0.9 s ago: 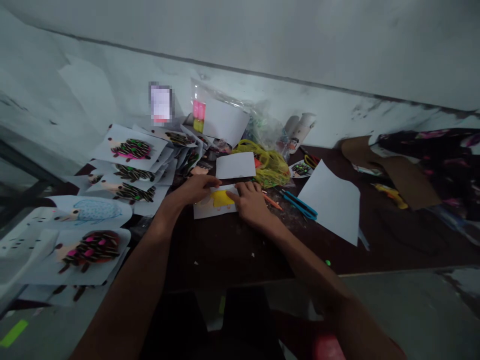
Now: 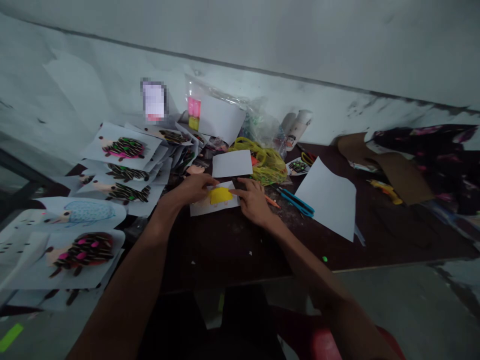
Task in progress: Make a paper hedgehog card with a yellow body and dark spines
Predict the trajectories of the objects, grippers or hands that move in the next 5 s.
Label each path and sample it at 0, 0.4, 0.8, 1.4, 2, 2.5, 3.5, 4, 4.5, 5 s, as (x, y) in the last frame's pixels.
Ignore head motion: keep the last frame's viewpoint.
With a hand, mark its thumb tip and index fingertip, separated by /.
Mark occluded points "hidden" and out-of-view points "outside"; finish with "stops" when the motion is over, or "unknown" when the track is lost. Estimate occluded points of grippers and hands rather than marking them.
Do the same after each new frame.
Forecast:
right hand: (241, 198)/(227, 190) (238, 200)/(225, 192) (235, 196)/(222, 191) (236, 195)/(222, 188) (231, 197)/(217, 190) (235, 197)/(223, 189) (235, 195)/(225, 187) (234, 197)/(220, 187) (235, 196)/(221, 187) (244, 199)/(229, 192)

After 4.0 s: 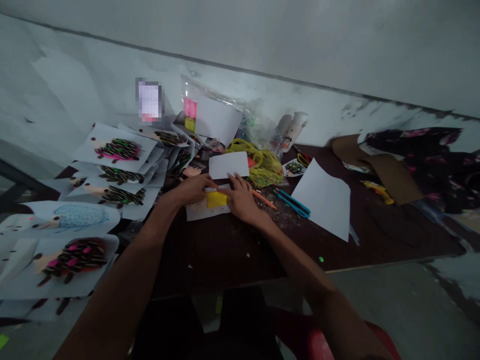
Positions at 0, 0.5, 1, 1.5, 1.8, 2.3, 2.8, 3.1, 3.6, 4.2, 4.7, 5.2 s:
right hand: (231, 199)/(217, 189) (232, 197)/(218, 189) (242, 200)/(226, 193) (237, 201)/(225, 195) (240, 201)/(226, 194) (242, 199)/(228, 191) (240, 203)/(227, 193) unknown

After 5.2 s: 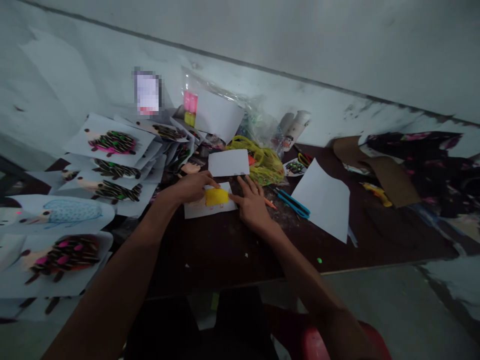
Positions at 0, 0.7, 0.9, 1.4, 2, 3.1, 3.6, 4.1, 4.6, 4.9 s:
left hand: (199, 189)/(218, 188) (198, 188)/(214, 184) stops

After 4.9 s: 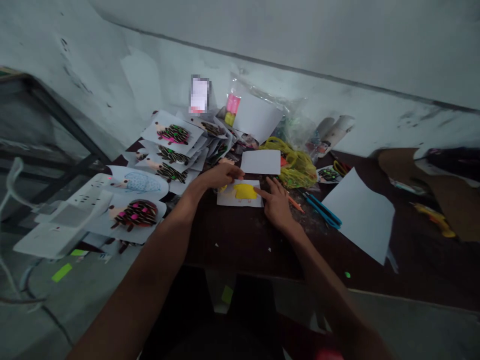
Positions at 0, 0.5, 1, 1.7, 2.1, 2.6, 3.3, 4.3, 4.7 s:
left hand: (228, 181)/(244, 178) (233, 168)/(234, 167) (230, 176)/(236, 177) (227, 183)/(241, 182) (226, 183)/(241, 183) stops
right hand: (269, 199)/(254, 188) (275, 198)/(263, 190) (268, 199)/(254, 190) (248, 191)/(244, 186) (247, 190)/(241, 183) (247, 191)/(242, 185) (246, 199)/(240, 194) stops

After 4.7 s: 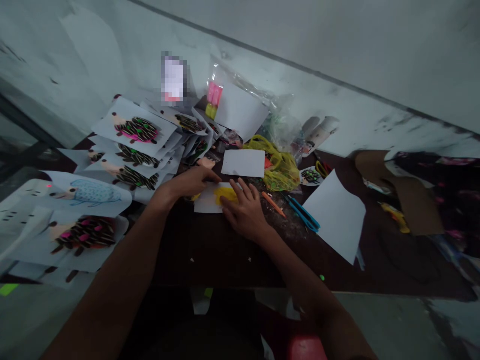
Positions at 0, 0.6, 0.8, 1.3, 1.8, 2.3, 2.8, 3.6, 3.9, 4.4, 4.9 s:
lump of yellow clay: (196, 197) (196, 198) (200, 192) (226, 187) (232, 186) (233, 189) (220, 178) (217, 163) stops
left hand: (201, 185)/(221, 182) (202, 186)/(220, 184) (212, 179)/(224, 176) (238, 174)/(243, 171) (236, 189)/(231, 190) (237, 190)/(231, 194) (228, 169)/(224, 177) (214, 169)/(219, 168) (208, 180)/(216, 181) (211, 182)/(220, 184) (210, 182)/(221, 185)
right hand: (224, 208)/(220, 199) (231, 203)/(228, 193) (237, 196)/(233, 188) (229, 188)/(230, 196) (238, 189)/(242, 186) (239, 188)/(239, 190) (246, 185)/(244, 191) (229, 196)/(226, 196) (232, 199)/(227, 193) (231, 204)/(225, 200) (227, 205)/(223, 200)

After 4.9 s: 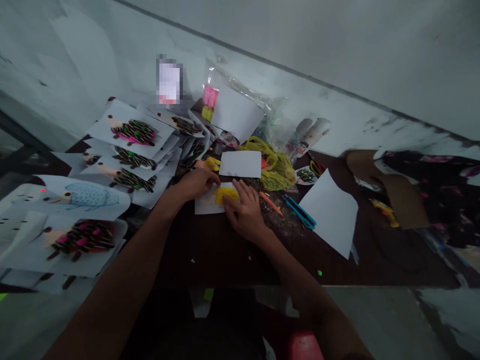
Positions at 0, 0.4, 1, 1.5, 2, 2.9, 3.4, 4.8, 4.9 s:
right hand: (226, 205)/(222, 200) (231, 202)/(228, 199) (222, 202)/(220, 196) (221, 207)/(221, 197) (221, 211)/(221, 202) (221, 211)/(220, 202) (218, 214)/(216, 204) (229, 205)/(230, 197) (226, 206)/(228, 195)

